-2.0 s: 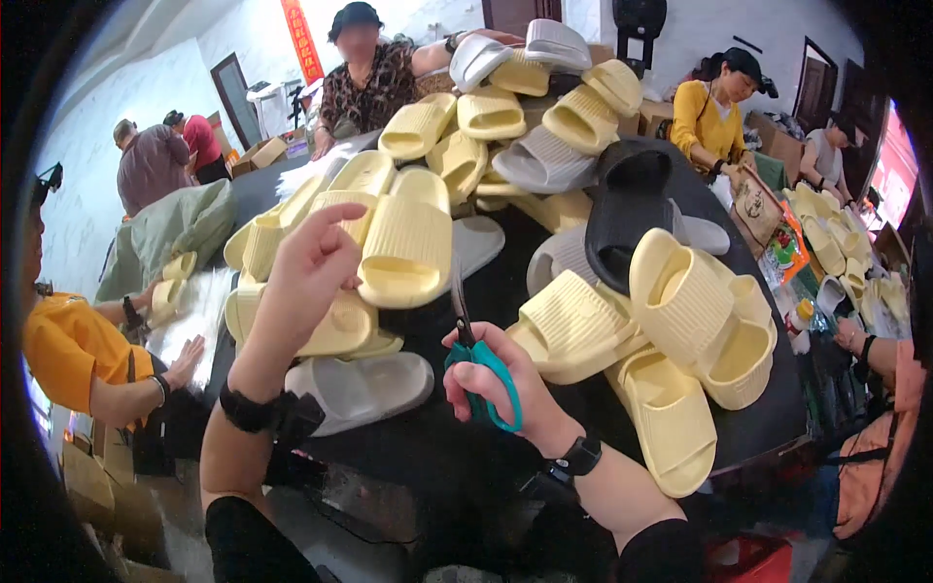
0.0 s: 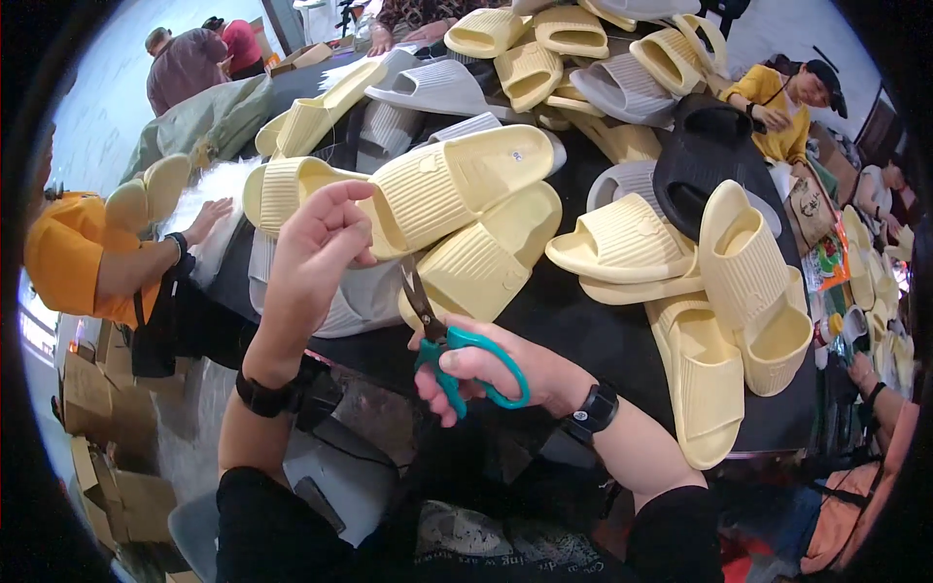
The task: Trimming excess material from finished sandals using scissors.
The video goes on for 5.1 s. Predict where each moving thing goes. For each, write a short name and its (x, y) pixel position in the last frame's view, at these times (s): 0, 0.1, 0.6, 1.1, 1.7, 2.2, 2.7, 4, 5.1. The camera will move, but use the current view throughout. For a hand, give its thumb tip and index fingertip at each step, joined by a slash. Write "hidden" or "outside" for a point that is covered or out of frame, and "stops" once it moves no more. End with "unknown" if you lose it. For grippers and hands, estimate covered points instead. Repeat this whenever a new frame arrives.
teal-handled scissors: (445, 344) (441, 347) (449, 330) (480, 310) (476, 300) (497, 277) (525, 260) (507, 277) (515, 271)
yellow ribbed sandal: (459, 182) (459, 182) (459, 182) (459, 182) (459, 182) (459, 182) (464, 169) (354, 296) (323, 277)
yellow ribbed sandal: (484, 259) (484, 259) (484, 259) (484, 259) (484, 259) (484, 259) (479, 265) (346, 386) (390, 333)
left hand: (363, 224)/(374, 195) (365, 228)/(376, 198) (361, 256)/(366, 215) (309, 363)/(318, 328) (335, 415)/(332, 397) (400, 298)/(407, 263) (463, 272)/(487, 231) (345, 346)/(351, 340) (354, 339)/(342, 292)
right hand: (444, 358)/(416, 346) (443, 360)/(412, 350) (444, 345)/(423, 338) (472, 324)/(458, 311) (468, 316)/(454, 305) (487, 289)/(475, 278) (512, 267)/(499, 254) (490, 287)/(482, 265) (498, 285)/(493, 261)

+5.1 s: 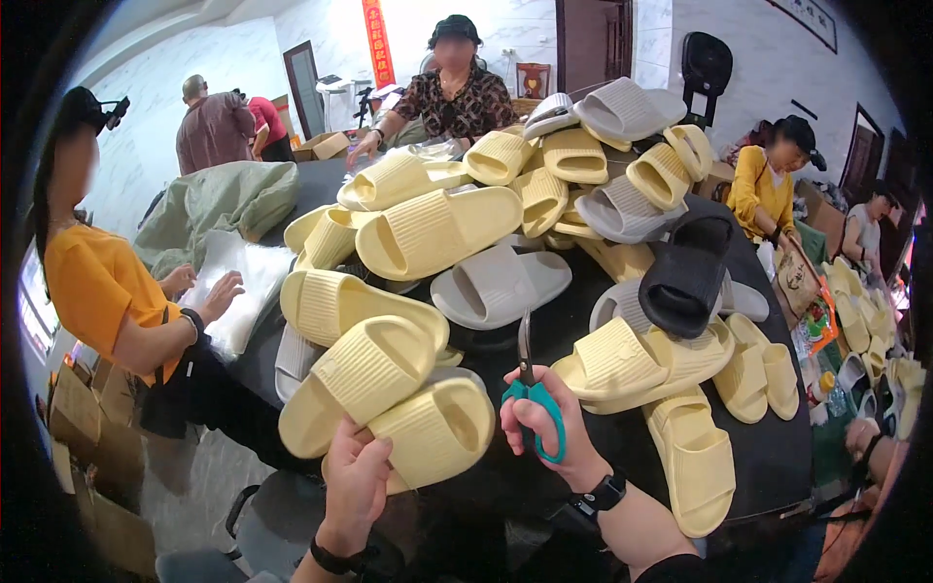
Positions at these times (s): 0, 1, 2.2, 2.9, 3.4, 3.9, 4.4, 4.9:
teal-handled scissors: (529, 389) (498, 413) (513, 388) (479, 416) (501, 411) (488, 413) (540, 369) (586, 347)
yellow ribbed sandal: (357, 383) (359, 403) (345, 390) (370, 392) (313, 377) (325, 384) (391, 368) (400, 388)
yellow ribbed sandal: (420, 437) (425, 436) (421, 424) (420, 463) (400, 414) (411, 418) (466, 417) (507, 410)
left hand: (386, 440)/(375, 399) (415, 445)/(399, 409) (380, 439)/(365, 403) (425, 472)/(406, 431) (362, 442)/(325, 391) (365, 450)/(327, 405) (420, 422)/(413, 384) (356, 446)/(341, 416)
right hand: (516, 401)/(511, 380) (487, 426)/(483, 404) (500, 405)/(503, 376) (486, 435)/(484, 396) (487, 428)/(499, 386) (481, 428)/(491, 391) (518, 380)/(533, 352) (566, 356)/(586, 328)

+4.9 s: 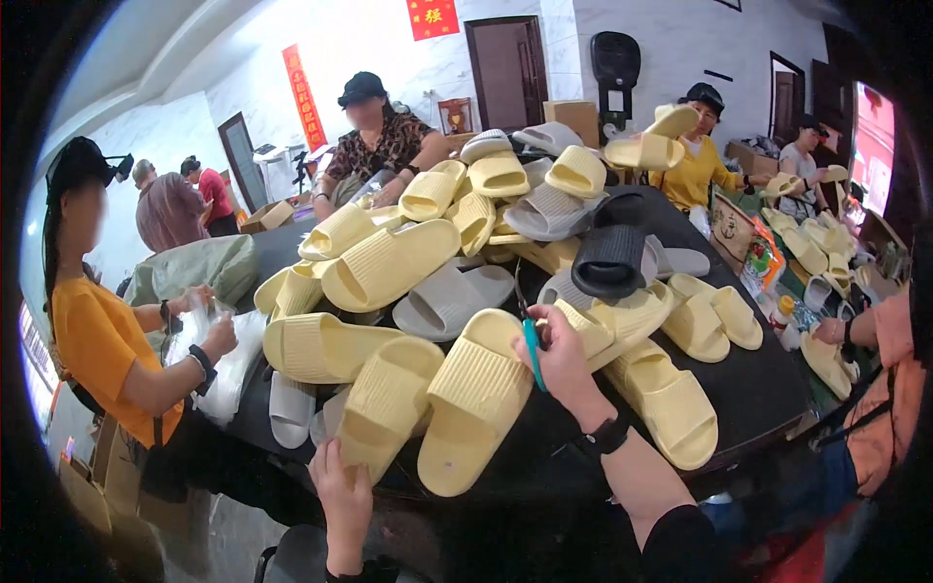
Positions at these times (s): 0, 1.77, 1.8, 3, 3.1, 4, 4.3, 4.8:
teal-handled scissors: (529, 329) (565, 480) (565, 480) (557, 462) (556, 463) (531, 472) (583, 434) (591, 440)
yellow ribbed sandal: (382, 408) (332, 445) (333, 445) (383, 420) (383, 419) (393, 347) (482, 260) (553, 247)
yellow ribbed sandal: (475, 398) (464, 464) (464, 465) (462, 468) (461, 467) (444, 442) (489, 374) (529, 314)
left hand: (355, 468)/(335, 441) (423, 495)/(386, 483) (423, 494)/(389, 484) (443, 514)/(414, 463) (444, 515)/(421, 466) (426, 485)/(388, 430) (441, 420)/(422, 336) (499, 324)/(490, 293)
right hand: (514, 341)/(526, 314) (541, 483)/(554, 466) (538, 484)/(551, 468) (535, 475)/(544, 451) (532, 476)/(544, 452) (511, 494)/(524, 453) (566, 442)/(579, 415) (570, 450)/(587, 420)

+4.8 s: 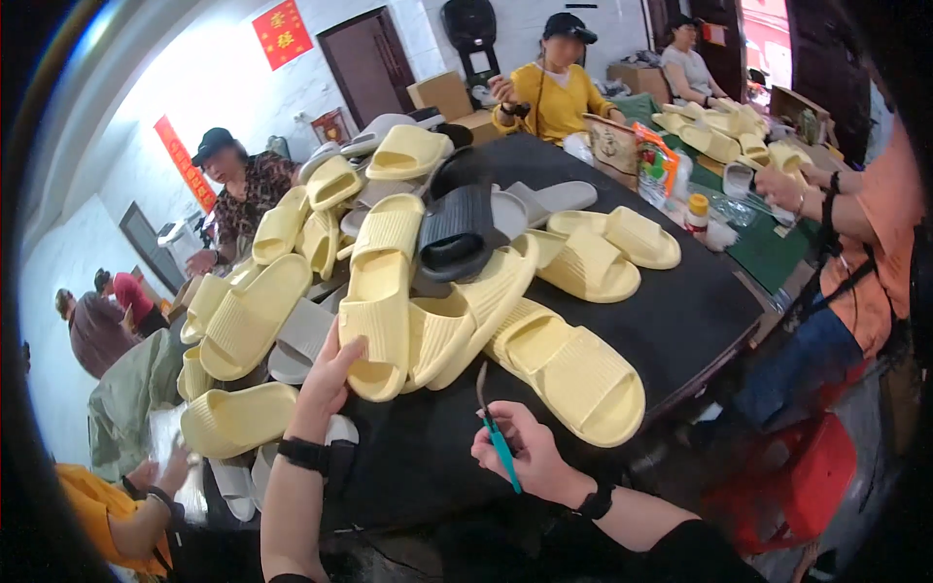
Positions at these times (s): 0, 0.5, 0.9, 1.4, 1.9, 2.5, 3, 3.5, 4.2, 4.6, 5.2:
teal-handled scissors: (496, 434) (506, 436) (509, 438) (520, 431) (519, 426) (506, 422) (506, 423) (504, 424) (512, 428) (513, 418) (424, 458)
yellow ribbed sandal: (388, 240) (423, 196) (458, 172) (473, 164) (479, 172) stops
yellow ribbed sandal: (376, 324) (423, 268) (457, 238) (474, 221) (460, 228) stops
yellow ribbed sandal: (255, 316) (255, 316) (255, 316) (255, 316) (255, 316) (253, 349) (254, 346) (305, 321) (417, 339) (433, 378) (421, 389)
yellow ribbed sandal: (208, 303) (208, 303) (208, 303) (208, 303) (208, 303) (208, 303) (208, 303) (239, 313) (343, 412) (380, 466) (384, 462)
left hand: (363, 340)/(352, 310) (414, 281)/(407, 262) (451, 241)/(438, 231) (476, 214)/(456, 215) (346, 243)/(339, 239) (228, 328)/(214, 324) (255, 311)/(241, 294) (226, 229)/(232, 225) (347, 347)/(352, 312) (329, 414)/(338, 369) (314, 447)/(324, 400)
right hand: (476, 452)/(483, 414) (482, 451)/(491, 414) (488, 458)/(495, 421) (494, 450)/(506, 416) (496, 436)/(506, 407) (488, 433)/(494, 406) (486, 439)/(493, 406) (483, 437)/(489, 406) (489, 441)/(496, 409) (494, 431)/(496, 403) (419, 467)/(410, 460)

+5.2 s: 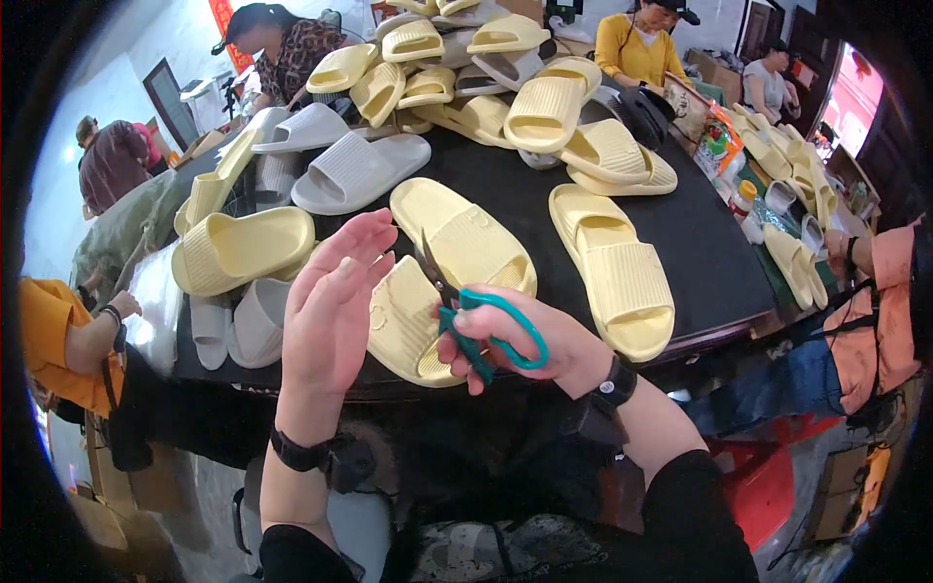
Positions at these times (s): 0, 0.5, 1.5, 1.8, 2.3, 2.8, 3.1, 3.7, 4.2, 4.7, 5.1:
teal-handled scissors: (461, 309) (457, 271) (524, 276) (530, 304) (533, 299) stops
left hand: (351, 260)/(373, 216) (334, 262)/(355, 221) (221, 329)/(212, 299) (217, 413)/(199, 382) (311, 473)/(294, 467) (189, 402)/(179, 377) unknown
right hand: (458, 315)/(439, 311) (451, 274)/(443, 283) (510, 283)/(505, 273) (516, 313)/(514, 296) (519, 306)/(518, 291) (520, 302)/(521, 290) stops

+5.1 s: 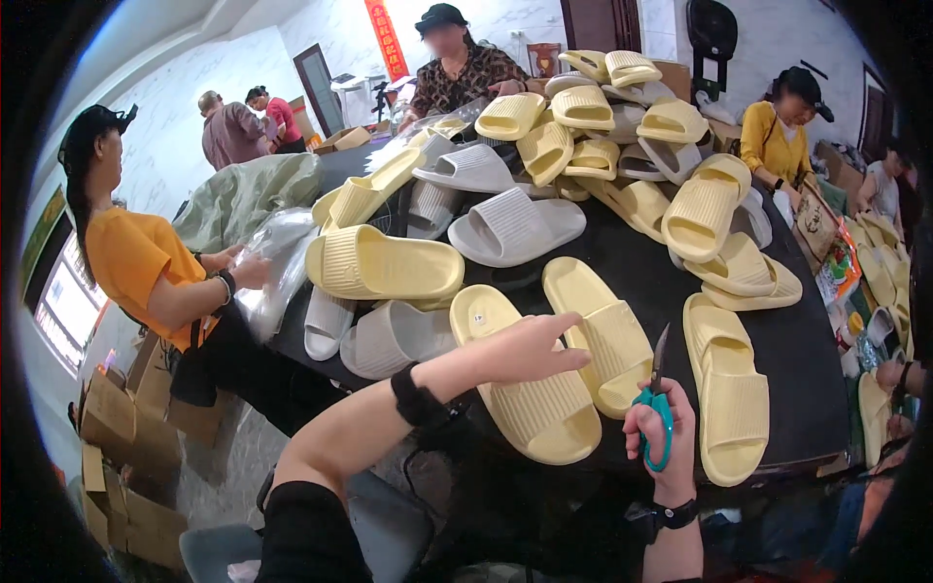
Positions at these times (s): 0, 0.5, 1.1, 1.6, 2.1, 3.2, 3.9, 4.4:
teal-handled scissors: (653, 399) (656, 405) (611, 447) (555, 473) (564, 467) (575, 414) (618, 387) (742, 341)
yellow ribbed sandal: (601, 332) (574, 318) (418, 357) (415, 371) (431, 381) (460, 395) (493, 390) (603, 347)
yellow ribbed sandal: (525, 379) (536, 395) (476, 416) (473, 429) (488, 444) (474, 464) (482, 485) (469, 437)
left hand: (585, 360)/(573, 327) (584, 378)/(570, 347) (437, 430)/(410, 375) (429, 456)/(396, 406) (453, 467)/(419, 413) (467, 489)/(455, 437) (460, 499)/(466, 444) (454, 507)/(493, 481)
right hand: (640, 403)/(642, 388) (643, 411)/(646, 389) (586, 466)/(603, 422) (553, 498)/(565, 461) (555, 484)/(572, 451) (550, 434)/(580, 390) (588, 406)/(616, 367) (720, 349)/(735, 322)

